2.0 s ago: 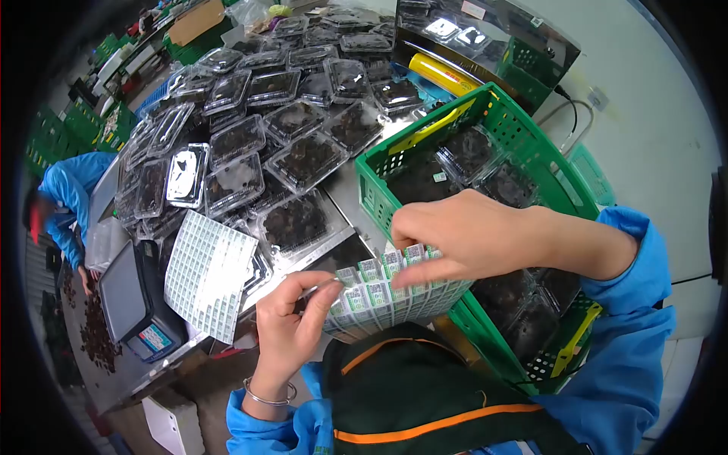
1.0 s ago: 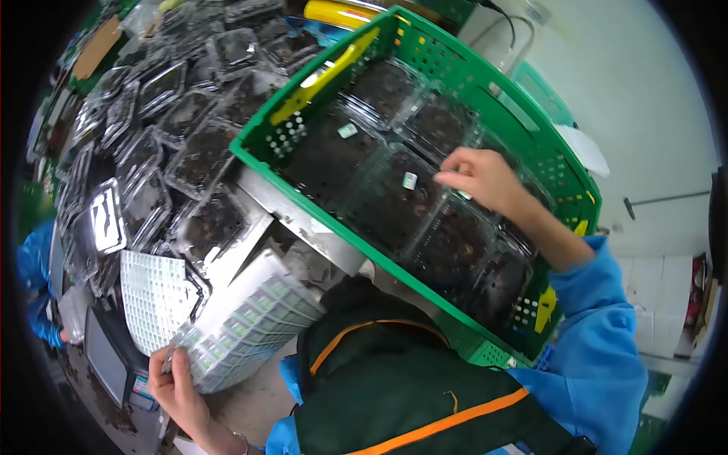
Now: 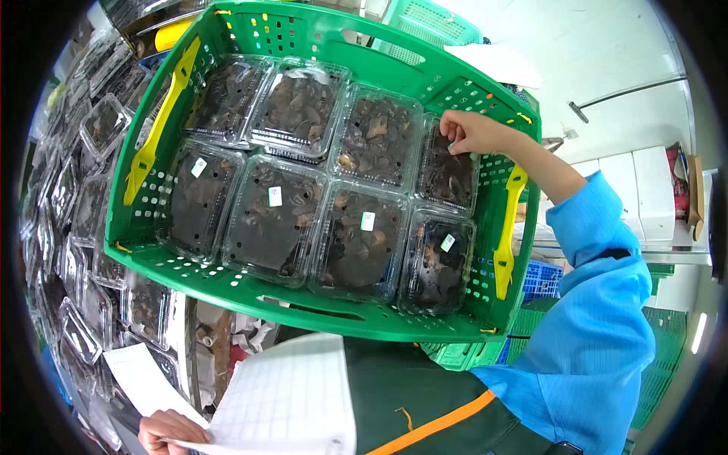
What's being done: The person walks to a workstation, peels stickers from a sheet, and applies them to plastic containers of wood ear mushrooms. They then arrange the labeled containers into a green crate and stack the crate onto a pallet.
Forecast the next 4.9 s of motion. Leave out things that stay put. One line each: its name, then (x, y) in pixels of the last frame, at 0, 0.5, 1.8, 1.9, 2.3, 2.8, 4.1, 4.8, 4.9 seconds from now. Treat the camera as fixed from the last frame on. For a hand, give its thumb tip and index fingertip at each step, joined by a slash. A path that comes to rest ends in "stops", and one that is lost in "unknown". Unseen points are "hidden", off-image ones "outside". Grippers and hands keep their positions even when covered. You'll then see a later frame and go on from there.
sheet of green and white stickers: (284, 400) (290, 384) (287, 381) (306, 400) (272, 347) stops
clear box of wood ear mushrooms: hidden hidden hidden hidden (99, 333) (85, 315) (89, 312) (240, 82) (221, 79)
clear box of wood ear mushrooms: (111, 249) (111, 249) (111, 249) (111, 249) (111, 249) (92, 264) (85, 309) (343, 81) (410, 85)
left hand: (172, 436)/(179, 434) (200, 400)/(181, 374) (121, 404)/(134, 406) unknown
right hand: (456, 149)/(447, 133) (376, 115)/(358, 103) (242, 71)/(247, 62) (233, 77)/(234, 61) (62, 259)/(77, 234) (102, 254)/(108, 254) (97, 302)/(100, 307) (399, 66)/(376, 72) (454, 80)/(424, 84)

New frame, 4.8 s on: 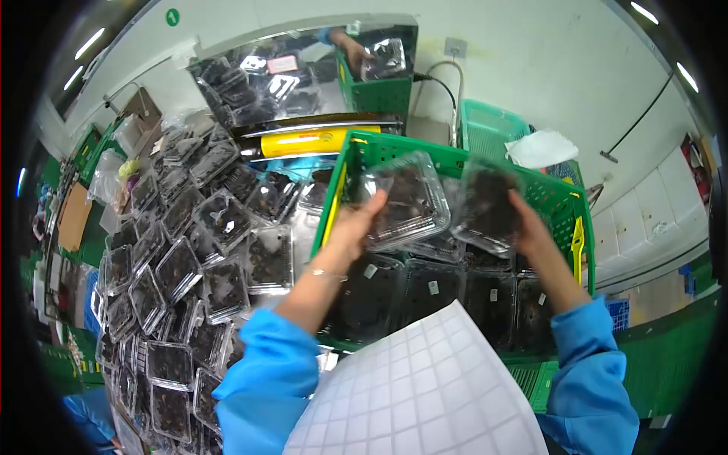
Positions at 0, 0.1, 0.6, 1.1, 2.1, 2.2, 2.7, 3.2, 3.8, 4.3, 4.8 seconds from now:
clear box of wood ear mushrooms: (404, 202) (387, 200) (367, 208) (369, 207) stops
clear box of wood ear mushrooms: (489, 207) (520, 203) (499, 230) stops
clear box of wood ear mushrooms: hidden hidden hidden hidden (566, 224) (565, 237) (541, 240) hidden hidden (546, 252) (546, 252)
clear box of wood ear mushrooms: hidden hidden hidden hidden (351, 296) (375, 309) (363, 286) (356, 290) stops
clear box of wood ear mushrooms: hidden hidden hidden hidden hidden hidden hidden (168, 298) (180, 298) (428, 306) (426, 302)
clear box of wood ear mushrooms: hidden hidden hidden hidden hidden hidden hidden (230, 297) (222, 291) (509, 311) (495, 307)
left hand: (383, 194)/(378, 207) (369, 200)/(350, 197) (391, 246)/(396, 208) (261, 233)/(247, 208) (309, 285)/(290, 248) (343, 301)/(330, 264) (410, 324)/(407, 279) (218, 298)/(199, 298) (170, 303)/(173, 311) (389, 317)/(369, 308) (278, 318)/(276, 310)
right hand: (513, 192)/(495, 194) (540, 194)/(521, 196) (439, 261)/(437, 212) (300, 227)/(291, 198) (595, 217)/(592, 208) (584, 235)/(582, 235) (555, 248)/(565, 232) (388, 268)/(372, 226) (219, 293)/(229, 278) (536, 318)/(532, 306) (531, 305)/(522, 307)

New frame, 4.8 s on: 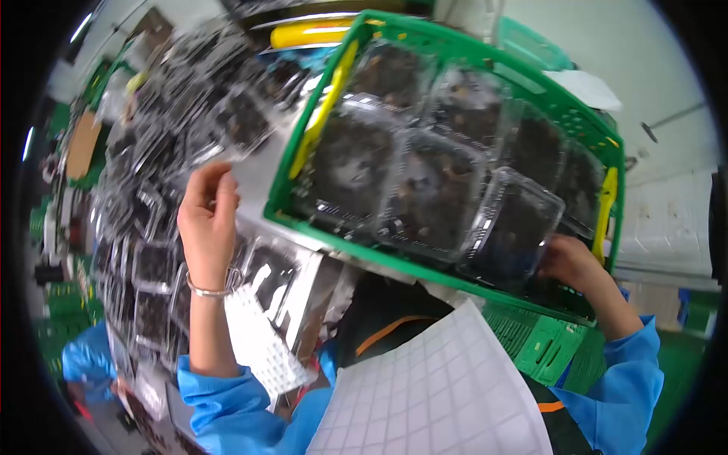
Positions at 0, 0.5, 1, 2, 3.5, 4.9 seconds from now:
sheet of green and white stickers: (430, 392) (430, 392) (430, 392) (430, 392) (342, 358) (356, 358)
clear box of wood ear mushrooms: (267, 276) (267, 284) (208, 232) hidden hidden hidden
left hand: (240, 186)/(241, 178) (268, 283)/(263, 248) (113, 235)/(97, 153) (228, 344)/(203, 350) (271, 414)/(245, 396) (259, 404)/(257, 400)
right hand: (553, 239)/(543, 240) (524, 240)/(538, 206) (464, 355)/(524, 261) (448, 319)/(428, 320) (360, 130)/(361, 103) (293, 445)/(272, 396)

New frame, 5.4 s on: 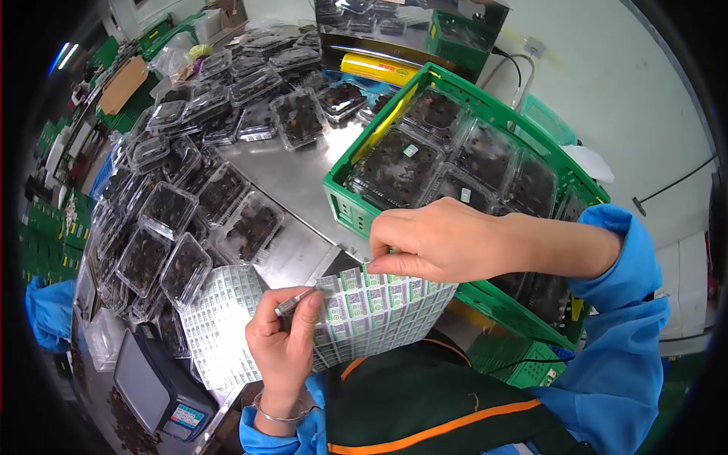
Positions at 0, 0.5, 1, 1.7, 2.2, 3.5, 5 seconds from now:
sheet of green and white stickers: (375, 313) (343, 303) (346, 296) (446, 279) (444, 271) (445, 235) hidden
left hand: (316, 295)/(307, 292) (259, 280)/(262, 282) (261, 274)/(263, 282) (390, 247)/(382, 248) (416, 228)/(390, 231) (423, 184)/(417, 187) unknown
right hand: (381, 279)/(393, 254) (549, 203)/(551, 205) (562, 269)/(564, 265) (548, 174)/(544, 158) (531, 150)/(523, 139) (490, 132)/(486, 131) unknown

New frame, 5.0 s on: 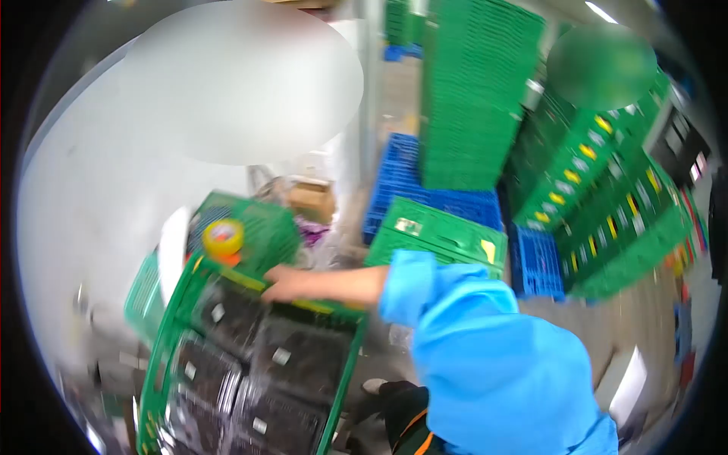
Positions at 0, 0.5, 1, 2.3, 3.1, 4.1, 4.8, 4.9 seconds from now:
green crate with yellow handles: hidden hidden (562, 283) (554, 247) (545, 238) hidden hidden hidden
folding green crate with yellow handles: (438, 237) (438, 237) hidden hidden (429, 256) (425, 280) (237, 407) (225, 407)

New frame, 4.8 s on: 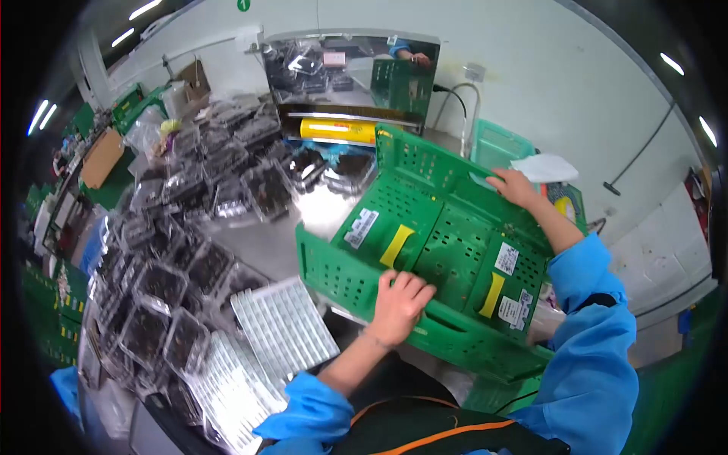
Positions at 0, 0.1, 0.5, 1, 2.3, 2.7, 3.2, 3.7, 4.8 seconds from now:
folding green crate with yellow handles: (438, 256) (432, 245) (431, 279) (436, 276) (439, 236) (413, 246) stops
clear box of wood ear mushrooms: (349, 171) (349, 171) (349, 171) hidden (347, 164) (247, 167) (191, 222) (147, 302) hidden
clear box of wood ear mushrooms: (267, 191) (267, 191) (267, 191) (267, 191) (267, 191) (267, 191) (263, 201) (165, 251) (386, 189)
left hand: (420, 301)/(432, 290) (413, 301)/(424, 283) (400, 287)/(421, 270) (376, 243)/(373, 230) (350, 176)/(339, 182) (232, 182)/(223, 187) (188, 245)/(188, 253) (143, 331)/(143, 327) (362, 188)/(367, 182)
right hand: (489, 182)/(492, 178) (479, 164)/(485, 160) (471, 233)/(466, 223) (524, 290)/(513, 271) (325, 170)/(348, 157) (307, 165)/(316, 161) (272, 201)/(291, 195) (179, 237)/(177, 242) (404, 194)/(397, 204)

